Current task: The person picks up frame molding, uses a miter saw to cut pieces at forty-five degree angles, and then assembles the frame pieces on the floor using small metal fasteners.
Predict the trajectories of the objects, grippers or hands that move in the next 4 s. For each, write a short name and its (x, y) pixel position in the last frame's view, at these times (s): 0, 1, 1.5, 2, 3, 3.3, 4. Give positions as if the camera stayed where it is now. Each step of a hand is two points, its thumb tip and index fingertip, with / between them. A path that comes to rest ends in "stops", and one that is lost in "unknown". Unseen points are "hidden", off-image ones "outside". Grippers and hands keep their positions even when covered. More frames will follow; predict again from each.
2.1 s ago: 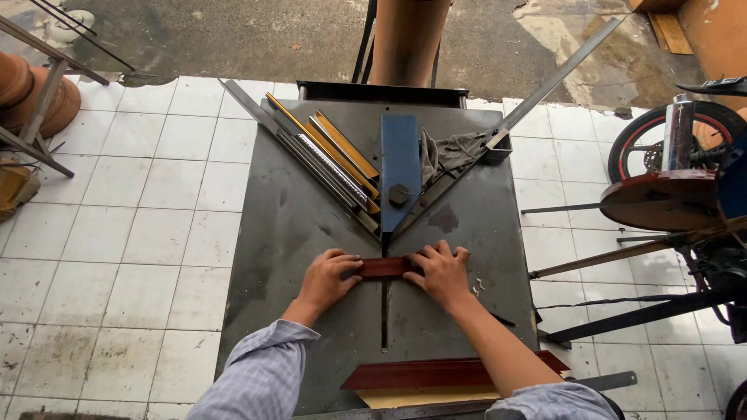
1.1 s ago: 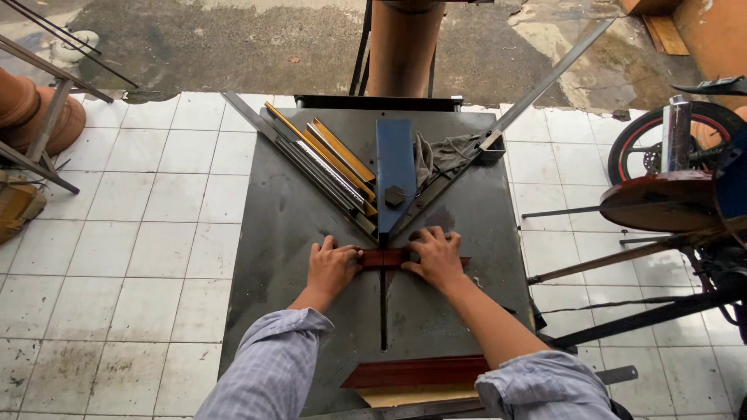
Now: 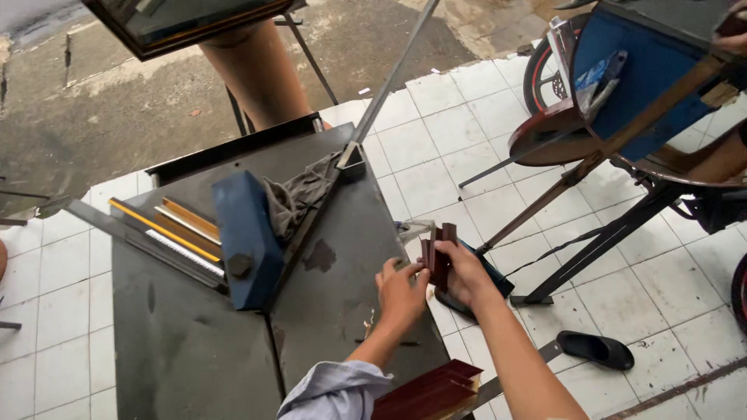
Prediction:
short dark red molding offcut: (445, 251) (400, 227) hidden hidden hidden hidden hidden
left hand: (427, 273)/(422, 268) (440, 275)/(422, 262) (350, 360)/(334, 379) outside (485, 373)/(462, 358) (483, 366)/(461, 357) (492, 374)/(470, 358)
right hand: (434, 244)/(434, 239) (387, 222)/(392, 227) (425, 219)/(419, 203) (491, 391)/(492, 391) (449, 374)/(443, 374) (427, 377)/(422, 373) (422, 363)/(419, 364)

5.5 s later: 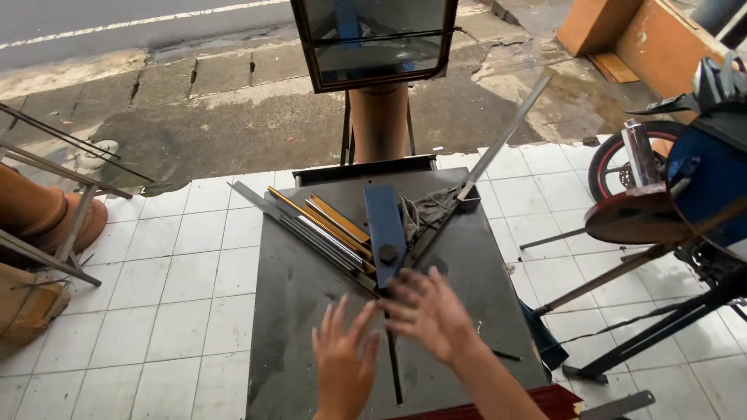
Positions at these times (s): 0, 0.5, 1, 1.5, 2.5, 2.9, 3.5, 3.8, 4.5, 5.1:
bundle of dark red mitered moldings: (514, 408) (514, 408) (514, 408) (514, 408) (514, 408) (451, 378) (453, 369) (452, 371) (411, 326) (332, 338)
black pencil: (500, 354) (500, 354) (500, 354) (500, 354) (500, 354) (500, 354) (500, 354) (500, 354) (500, 354) (466, 307)
small dark hex key: hidden hidden (409, 161) (366, 152) (362, 159) (362, 159) (362, 159) hidden hidden hidden
long steel ruler: (613, 408) (613, 408) (613, 408) (613, 408) (613, 408) (613, 408) (404, 414) (397, 411) (406, 390) (406, 390)
right hand: (435, 267)/(398, 272) (419, 199)/(430, 207) (414, 151)/(421, 153) (365, 141)/(366, 143) (425, 218)/(422, 226) (486, 383)/(458, 338) (482, 400)/(446, 344) (482, 391)/(451, 351) (448, 368)/(442, 329) (473, 317)/(476, 311)

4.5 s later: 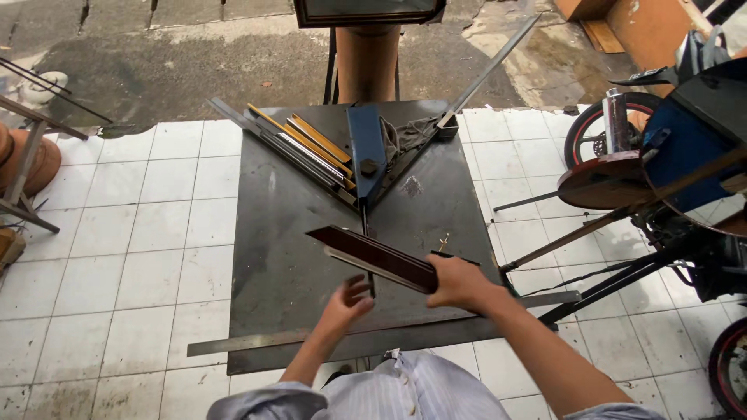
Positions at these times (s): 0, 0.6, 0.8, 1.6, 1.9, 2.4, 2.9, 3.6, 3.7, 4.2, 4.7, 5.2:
bundle of dark red mitered moldings: (397, 266) (320, 272) (333, 288) (313, 270) (321, 270) (351, 217) (578, 244) outside outside outside outside hidden
black pencil: (454, 257) (447, 254) (425, 206) hidden hidden hidden hidden hidden hidden hidden hidden hidden
left hand: (377, 300)/(363, 275) (323, 256)/(316, 255) (330, 267)/(325, 264) (315, 256)/(308, 255) (320, 256)/(311, 254) (367, 208)/(365, 215) (578, 225)/(561, 227) outside outside outside outside unknown
right hand: (431, 302)/(426, 269) (452, 263)/(455, 258) (424, 206)/(426, 187) (348, 160)/(346, 146) (340, 160)/(347, 164) (360, 262)/(372, 208) (565, 300)/(572, 269) outside outside outside outside unknown

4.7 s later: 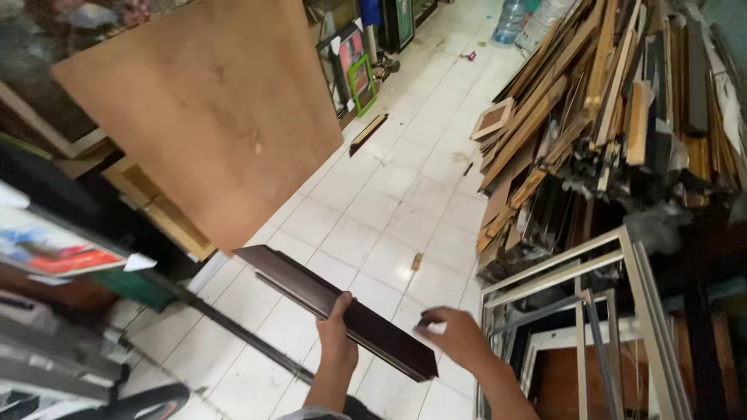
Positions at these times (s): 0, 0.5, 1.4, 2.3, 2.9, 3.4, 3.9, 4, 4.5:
bundle of dark red mitered moldings: (338, 309) (396, 159) (437, 42) (402, 42) (403, 101) (362, 126) (380, 112) (391, 98) (391, 98)
left hand: (348, 294)/(340, 297) (403, 152)/(392, 159) (427, 37)/(431, 48) (395, 59)/(392, 67) (407, 112)/(407, 118) (393, 141)/(400, 150) (389, 153)/(390, 155) (390, 155)/(389, 158) (403, 162)/(405, 170)
right hand: (415, 328)/(420, 319) (428, 182)/(419, 150) (452, 55)/(451, 46) (418, 42)/(406, 47) (411, 99)/(404, 103) (370, 126)/(362, 126) (380, 125)/(366, 122) (408, 116)/(401, 117) (442, 86)/(439, 103)

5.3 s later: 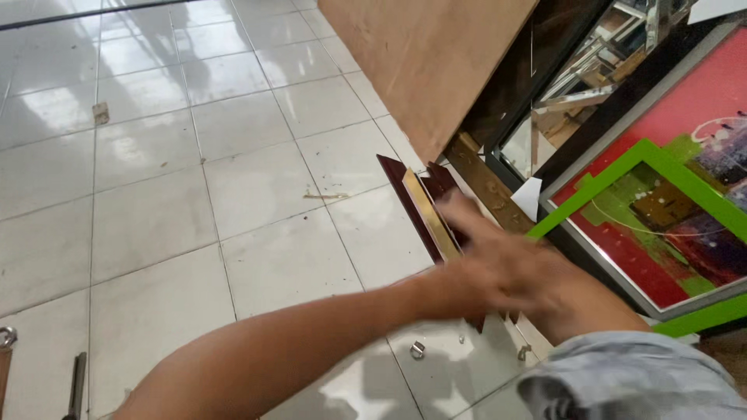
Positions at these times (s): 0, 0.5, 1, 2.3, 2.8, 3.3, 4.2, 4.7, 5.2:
dark red mitered molding strip: (435, 228) (456, 238) (441, 297) (455, 321) stops
dark red mitered molding strip: hidden hidden hidden (284, 250) (205, 266) (202, 267) (233, 277) stops
left hand: (508, 298)/(513, 296) (249, 241)/(242, 242) (290, 233)/(285, 238) (239, 272)/(235, 272) (238, 298)/(236, 291) (261, 291)/(256, 287) (347, 155)/(345, 115) (309, 307)/(264, 334) (495, 214)/(497, 115)
right hand: (432, 208)/(443, 201) (463, 260)/(481, 246) (470, 301)/(472, 306) (348, 307)/(358, 289) (300, 303)/(301, 277) (300, 306)/(314, 300) (377, 95)/(293, 106) (436, 250)/(431, 226) (568, 61)/(372, 109)

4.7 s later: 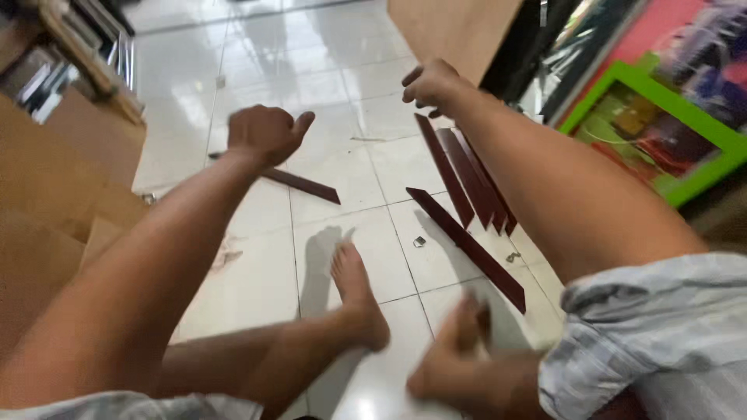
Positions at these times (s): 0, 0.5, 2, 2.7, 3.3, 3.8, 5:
dark red mitered molding strip: (467, 245) (467, 245) (338, 175) (370, 160) (368, 161) (360, 154) (364, 155)
dark red mitered molding strip: (282, 177) (282, 177) (282, 177) (278, 184) (278, 207) (278, 198) (275, 194)
left hand: (316, 112)/(292, 139) outside (338, 186)/(342, 185) (339, 214)/(324, 194) (351, 219)/(339, 207) (349, 211)/(344, 200) (359, 203)/(356, 187)
right hand: (401, 95)/(402, 86) outside (340, 210)/(340, 212) (368, 190)/(376, 190) (367, 199)/(375, 214) (360, 194)/(366, 209) (373, 191)/(375, 207)

